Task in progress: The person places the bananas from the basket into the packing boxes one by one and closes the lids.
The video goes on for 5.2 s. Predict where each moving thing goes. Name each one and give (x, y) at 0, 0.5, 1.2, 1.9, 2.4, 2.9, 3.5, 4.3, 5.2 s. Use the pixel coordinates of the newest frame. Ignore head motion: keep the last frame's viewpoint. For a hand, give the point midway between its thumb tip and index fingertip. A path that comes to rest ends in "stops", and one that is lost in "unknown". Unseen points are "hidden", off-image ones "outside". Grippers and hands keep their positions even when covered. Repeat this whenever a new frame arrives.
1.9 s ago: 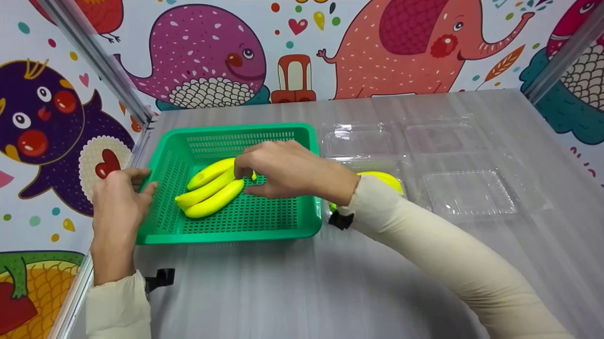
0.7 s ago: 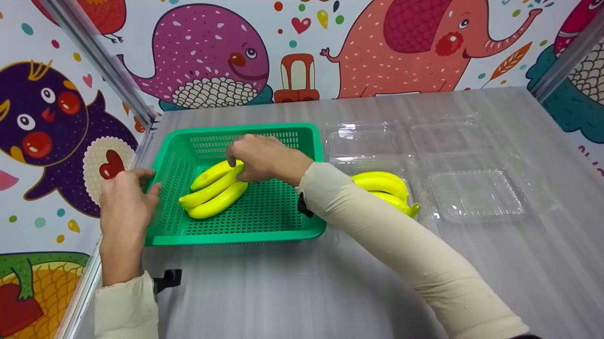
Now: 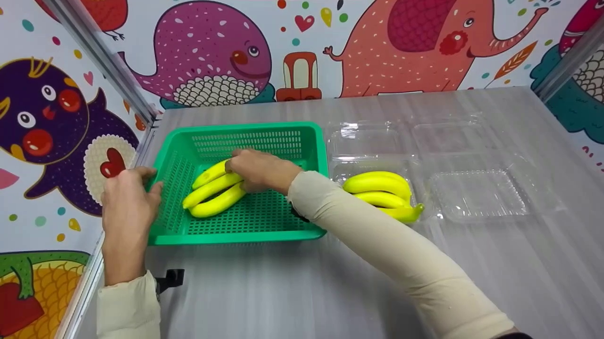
long yellow banana: (214, 186) (215, 186) (215, 185) (217, 169) (250, 166) (282, 161) (349, 160) (450, 165) (484, 173)
right hand: (234, 184) (236, 184) (235, 174) (237, 161) (269, 159) (305, 158) (372, 164) (472, 175) (504, 181)

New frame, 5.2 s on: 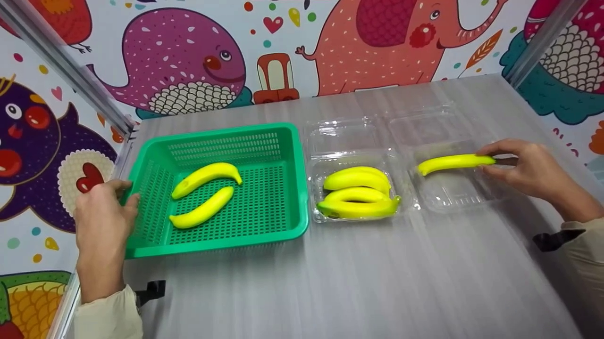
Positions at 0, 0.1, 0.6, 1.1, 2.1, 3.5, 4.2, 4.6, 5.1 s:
right hand: (479, 168) (477, 168) (470, 173) (470, 173) (426, 159) (287, 172) (215, 187) (198, 191) (198, 188)

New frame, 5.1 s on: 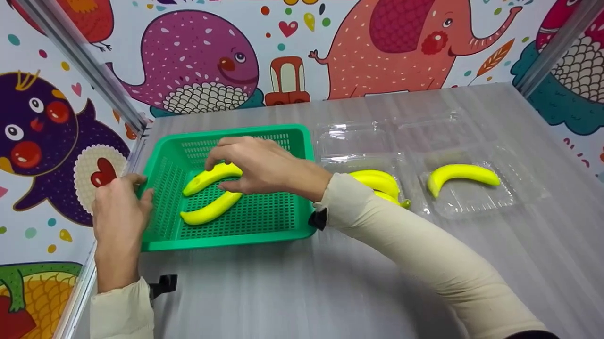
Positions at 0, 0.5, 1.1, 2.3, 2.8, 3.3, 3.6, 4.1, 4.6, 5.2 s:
yellow banana: (213, 210) (213, 210) (213, 210) (213, 218) (213, 214) (211, 213) (208, 207) (207, 203) (236, 185) (282, 175)
right hand: (212, 185) (205, 189) (208, 211) (226, 214) (228, 214) (224, 212) (220, 209) (220, 205) (249, 187) (293, 179)

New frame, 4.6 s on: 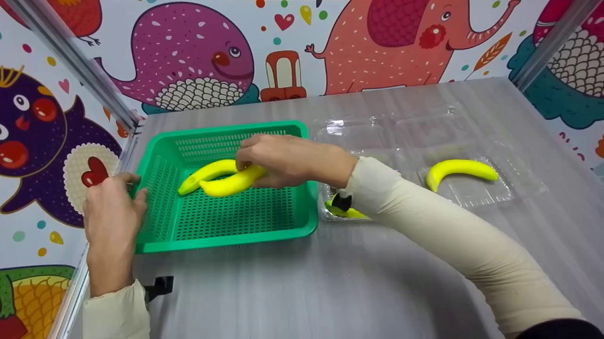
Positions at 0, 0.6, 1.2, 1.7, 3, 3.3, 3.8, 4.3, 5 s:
yellow banana: (234, 184) (281, 173) (337, 175) (383, 174) (474, 182) (476, 186) (476, 191) (472, 198) (474, 195)
right hand: (247, 186) (292, 177) (346, 181) (391, 183) (481, 191) (481, 194) (479, 200) (472, 194) (410, 172)

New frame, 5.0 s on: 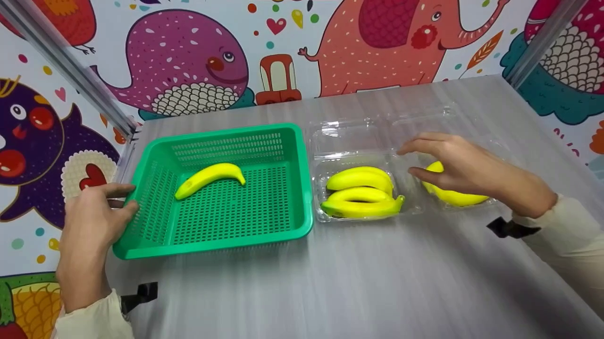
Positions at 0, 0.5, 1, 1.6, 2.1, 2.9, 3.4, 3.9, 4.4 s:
right hand: (404, 172) (368, 168) (322, 166) (265, 172) (230, 176) (210, 174) (217, 178) stops

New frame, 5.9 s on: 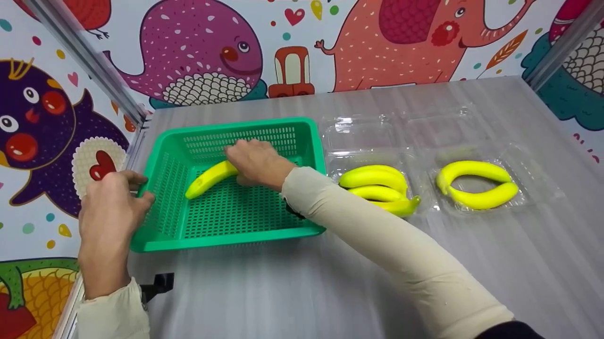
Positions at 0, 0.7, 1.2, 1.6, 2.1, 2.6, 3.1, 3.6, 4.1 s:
yellow banana with sticker: (217, 172) (210, 161) (227, 160) (253, 156) (309, 144) (358, 151) (416, 148) (458, 154) (475, 160)
right hand: (235, 172) (231, 165) (247, 163) (273, 159) (329, 149) (375, 158) (430, 156) (472, 164) (489, 171)

